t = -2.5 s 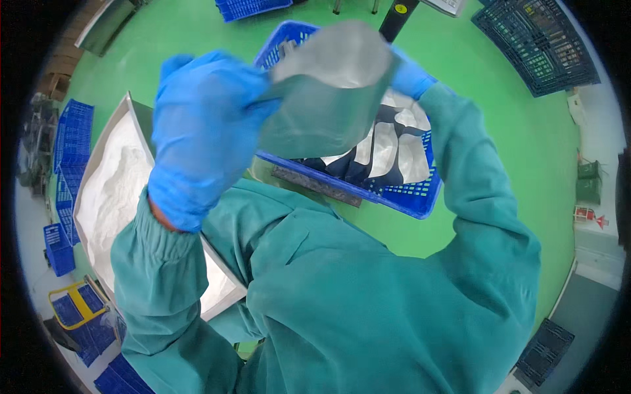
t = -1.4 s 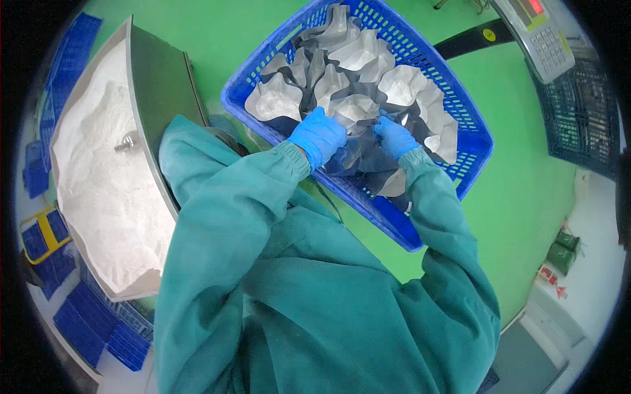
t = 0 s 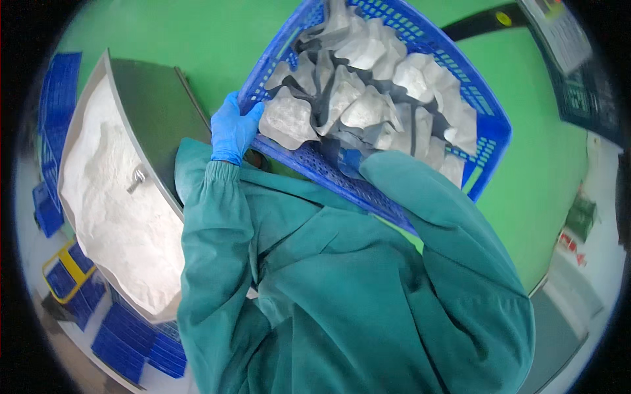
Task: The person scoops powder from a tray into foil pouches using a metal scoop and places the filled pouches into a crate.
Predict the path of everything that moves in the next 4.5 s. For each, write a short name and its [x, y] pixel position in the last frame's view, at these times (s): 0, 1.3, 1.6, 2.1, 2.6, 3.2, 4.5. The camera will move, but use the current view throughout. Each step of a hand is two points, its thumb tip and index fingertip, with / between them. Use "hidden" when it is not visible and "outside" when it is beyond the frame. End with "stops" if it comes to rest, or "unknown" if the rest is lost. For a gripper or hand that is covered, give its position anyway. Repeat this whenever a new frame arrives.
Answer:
metal scoop: [137, 178] [137, 178] [137, 178] [137, 178] [137, 178] [137, 178] [87, 206]
silver foil pouch: [363, 123] [362, 158] [362, 158] [362, 158] hidden hidden hidden
silver foil pouch: hidden hidden hidden [245, 344] [254, 345] [212, 378] [159, 309]
left hand: [262, 104]/[246, 97] [220, 307]/[218, 304] [233, 308]/[233, 306] [272, 333]/[273, 329] [269, 337]/[275, 335] [222, 365]/[221, 365] [169, 306]/[159, 302]
right hand: [332, 162]/[328, 158] [202, 244]/[197, 239] [200, 264]/[195, 256] [197, 250]/[191, 239] [199, 246]/[193, 233] [175, 319]/[164, 320] [76, 200]/[78, 212]

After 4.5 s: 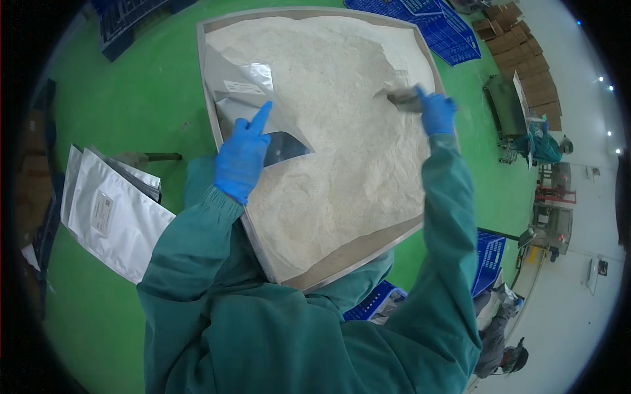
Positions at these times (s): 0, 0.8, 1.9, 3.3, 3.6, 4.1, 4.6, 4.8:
metal scoop: [404, 98] [337, 146] [361, 148] hidden [387, 182] stops
silver foil pouch: [251, 110] [266, 136] [271, 139] [311, 152] [315, 136] [387, 293] [435, 358] [414, 391]
left hand: [257, 145]/[267, 128] [302, 155]/[302, 124] [301, 159]/[309, 134] [311, 136]/[314, 104] [252, 97]/[271, 70] [338, 283]/[356, 282] [435, 375]/[449, 374] [430, 375]/[445, 367]
right hand: [427, 109]/[415, 92] [360, 169]/[360, 141] [379, 167]/[379, 135] [398, 173]/[401, 151] [387, 120]/[388, 125] [417, 269]/[419, 266] [464, 365]/[455, 359] outside

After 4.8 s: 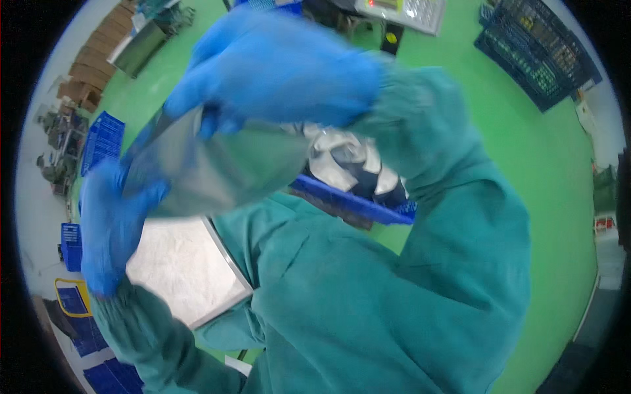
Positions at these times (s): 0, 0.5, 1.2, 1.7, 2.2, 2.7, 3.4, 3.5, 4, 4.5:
silver foil pouch: [222, 165] [440, 150] [377, 190] [371, 194] [366, 197] [368, 198] [374, 200] stops
left hand: [163, 185]/[149, 167] [410, 141]/[409, 125] [362, 203]/[365, 178] [236, 241]/[229, 227] unknown
right hand: [197, 106]/[197, 115] [494, 153]/[492, 171] [389, 204]/[383, 196] [367, 205]/[367, 209] [371, 205]/[370, 204] [336, 179]/[337, 175] [219, 286]/[221, 284] [201, 281]/[207, 281] [294, 161]/[306, 170] [388, 195]/[397, 204]

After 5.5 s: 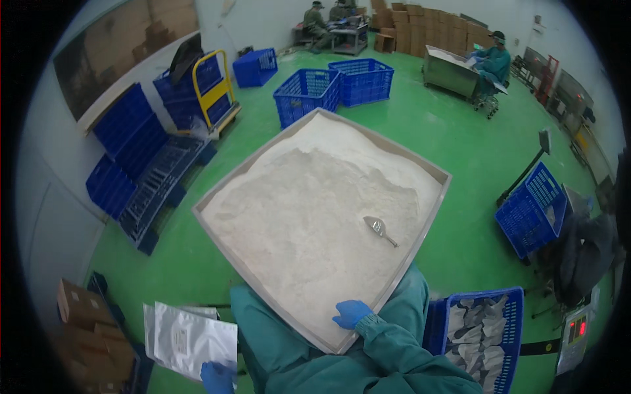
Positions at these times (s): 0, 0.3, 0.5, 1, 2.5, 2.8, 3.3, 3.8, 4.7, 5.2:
metal scoop: [378, 229] [378, 229] [378, 229] [374, 204] [298, 232] [318, 252] [279, 228] [260, 171] [372, 204] [349, 256]
silver foil pouch: [194, 342] [193, 337] [192, 338] [184, 337] [181, 338] [182, 341] [183, 339] [160, 337] [264, 211] [258, 234]
left hand: [225, 368]/[219, 365] [233, 364]/[221, 354] [225, 368]/[218, 362] [214, 357]/[210, 355] [208, 362]/[203, 365] [213, 359]/[209, 361] [219, 362]/[211, 358] [174, 374]/[172, 376] [243, 246]/[245, 239] [277, 251]/[273, 238]
right hand: [333, 314]/[336, 303] [331, 306]/[334, 297] [350, 279]/[355, 270] [386, 205]/[384, 188] [301, 231]/[295, 230] [317, 238]/[314, 239] [285, 230]/[279, 230] [267, 164]/[263, 160] [388, 203]/[380, 196] [369, 248]/[363, 243]

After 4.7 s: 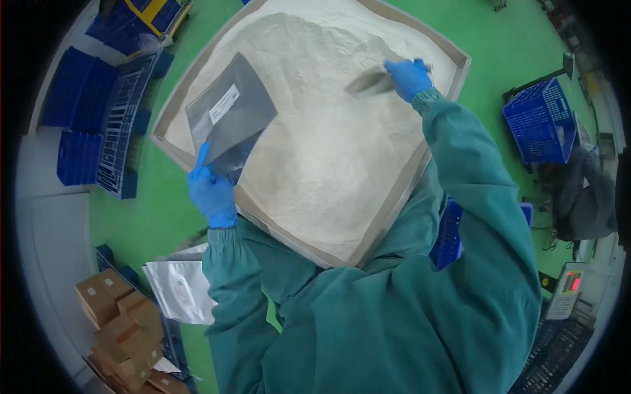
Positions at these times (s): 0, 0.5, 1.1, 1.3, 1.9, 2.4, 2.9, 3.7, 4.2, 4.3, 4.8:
metal scoop: [373, 81] [352, 145] [395, 133] [378, 154] [393, 120] [347, 113] [390, 110] stops
silver foil pouch: [232, 113] [233, 141] [251, 150] [250, 151] [250, 147] [249, 150] [273, 134] [423, 183] [566, 233] [569, 229] [526, 218]
left hand: [215, 170]/[215, 160] [260, 157]/[251, 142] [270, 156]/[269, 141] [273, 163]/[272, 143] [273, 142]/[262, 119] [282, 155]/[271, 131] [250, 128]/[243, 105] [403, 230]/[413, 220] [561, 232]/[559, 209] [573, 216]/[573, 198] [542, 209]/[530, 201]
right hand: [395, 81]/[385, 72] [376, 138]/[366, 131] [396, 133]/[384, 122] [387, 153]/[377, 143] [397, 118]/[384, 105] [362, 119]/[349, 102] [369, 97]/[354, 79] [479, 165]/[482, 163] [601, 217]/[596, 224] [603, 219]/[598, 224] [553, 204]/[551, 211]

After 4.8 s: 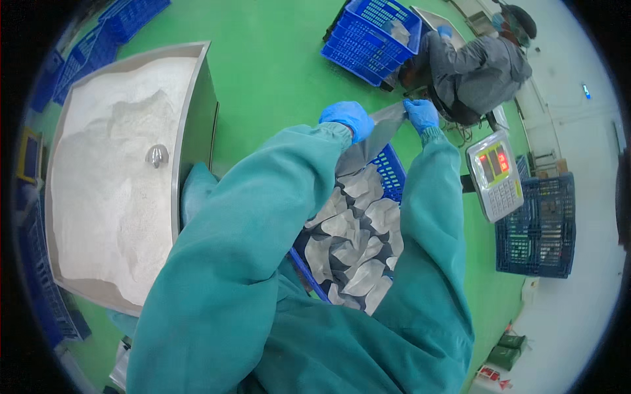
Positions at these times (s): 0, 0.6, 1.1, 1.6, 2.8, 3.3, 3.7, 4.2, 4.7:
metal scoop: [157, 156] [157, 156] [157, 156] [157, 156] [157, 156] [141, 131] [166, 188] [109, 224] [177, 195]
silver foil pouch: hidden hidden hidden hidden [61, 248] [94, 266] [87, 235] [115, 245] [110, 246]
left hand: [367, 118]/[350, 121] [134, 238]/[134, 238] [102, 319]/[98, 311] [98, 324]/[94, 316] [70, 281]/[64, 268] [88, 309]/[75, 302] [78, 279]/[65, 271] [107, 254]/[92, 245] [102, 259]/[90, 247]
right hand: [400, 101]/[406, 110] [208, 197]/[213, 191] [134, 244]/[131, 233] [126, 194]/[129, 205] [162, 129]/[166, 116] [138, 109]/[140, 105] [167, 188]/[159, 179] [113, 215]/[102, 203] [185, 189]/[178, 190]

